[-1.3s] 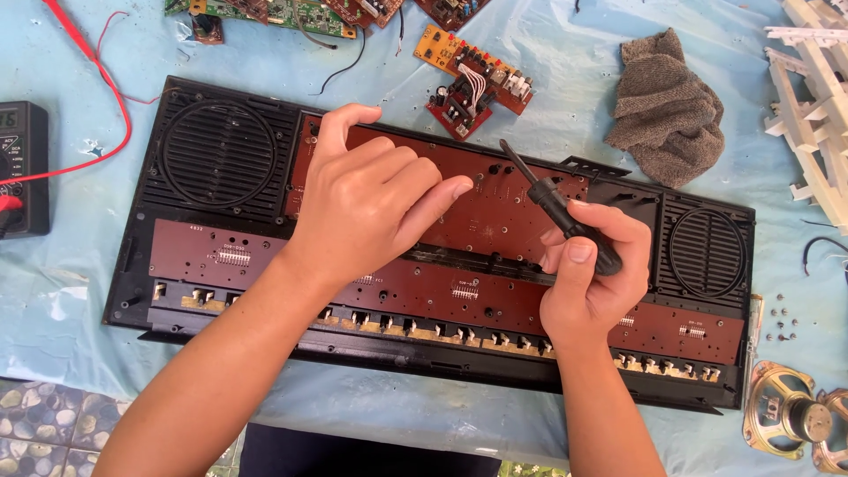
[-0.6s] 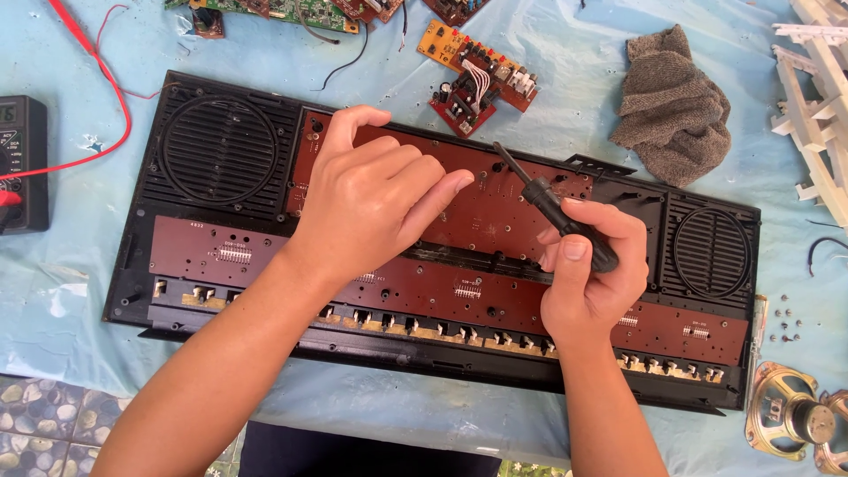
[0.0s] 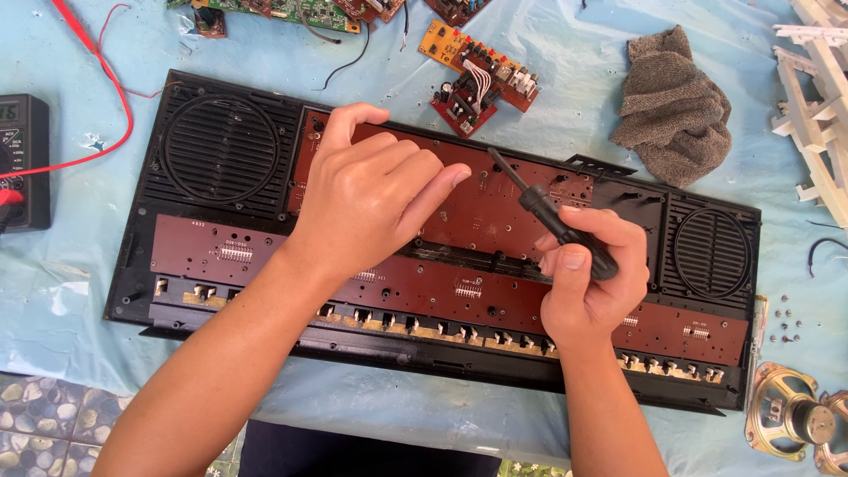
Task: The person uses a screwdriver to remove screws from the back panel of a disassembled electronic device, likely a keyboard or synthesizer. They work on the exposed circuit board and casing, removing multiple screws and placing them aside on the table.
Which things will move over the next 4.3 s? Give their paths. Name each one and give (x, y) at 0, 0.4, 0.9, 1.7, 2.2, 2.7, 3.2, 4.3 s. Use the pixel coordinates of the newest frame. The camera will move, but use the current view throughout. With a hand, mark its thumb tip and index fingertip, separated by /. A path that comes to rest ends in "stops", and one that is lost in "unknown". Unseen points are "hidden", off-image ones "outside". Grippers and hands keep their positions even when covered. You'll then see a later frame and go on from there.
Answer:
black-handled screwdriver: (550, 215) (471, 256) (463, 256) (453, 248) (761, 423) (574, 476) outside outside
left hand: (463, 160)/(414, 193) (450, 148)/(420, 175) (452, 150)/(415, 180) (455, 154)/(418, 182) (546, 224)/(467, 231) (342, 436)/(333, 399) (346, 384)/(338, 337) (346, 381)/(347, 349)
right hand: (576, 248)/(569, 220) (467, 280)/(475, 250) (458, 281)/(467, 252) (472, 267)/(473, 237) (843, 445)/(812, 372) (623, 427)/(591, 428) (645, 452)/(605, 444) outside/(782, 468)

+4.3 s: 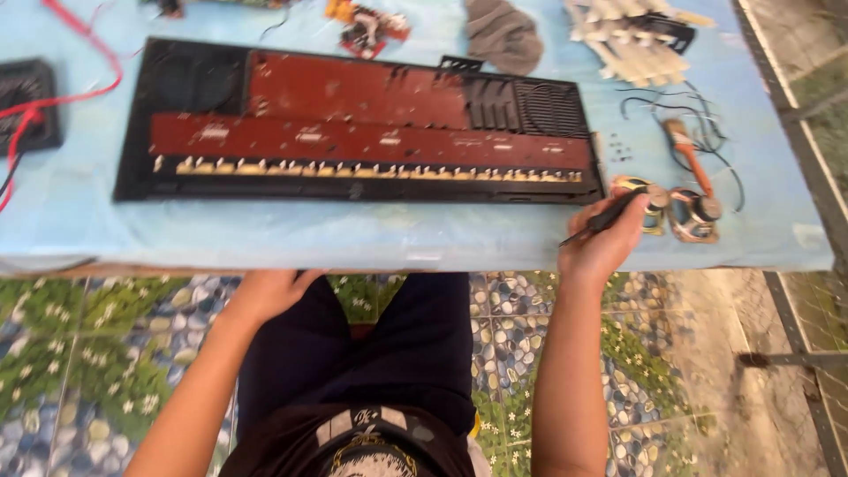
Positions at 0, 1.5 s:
black-handled screwdriver: (603, 217) (598, 115)
left hand: (320, 273)/(317, 254) (316, 320)/(316, 279)
right hand: (644, 200)/(616, 193) (624, 71)/(640, 69)

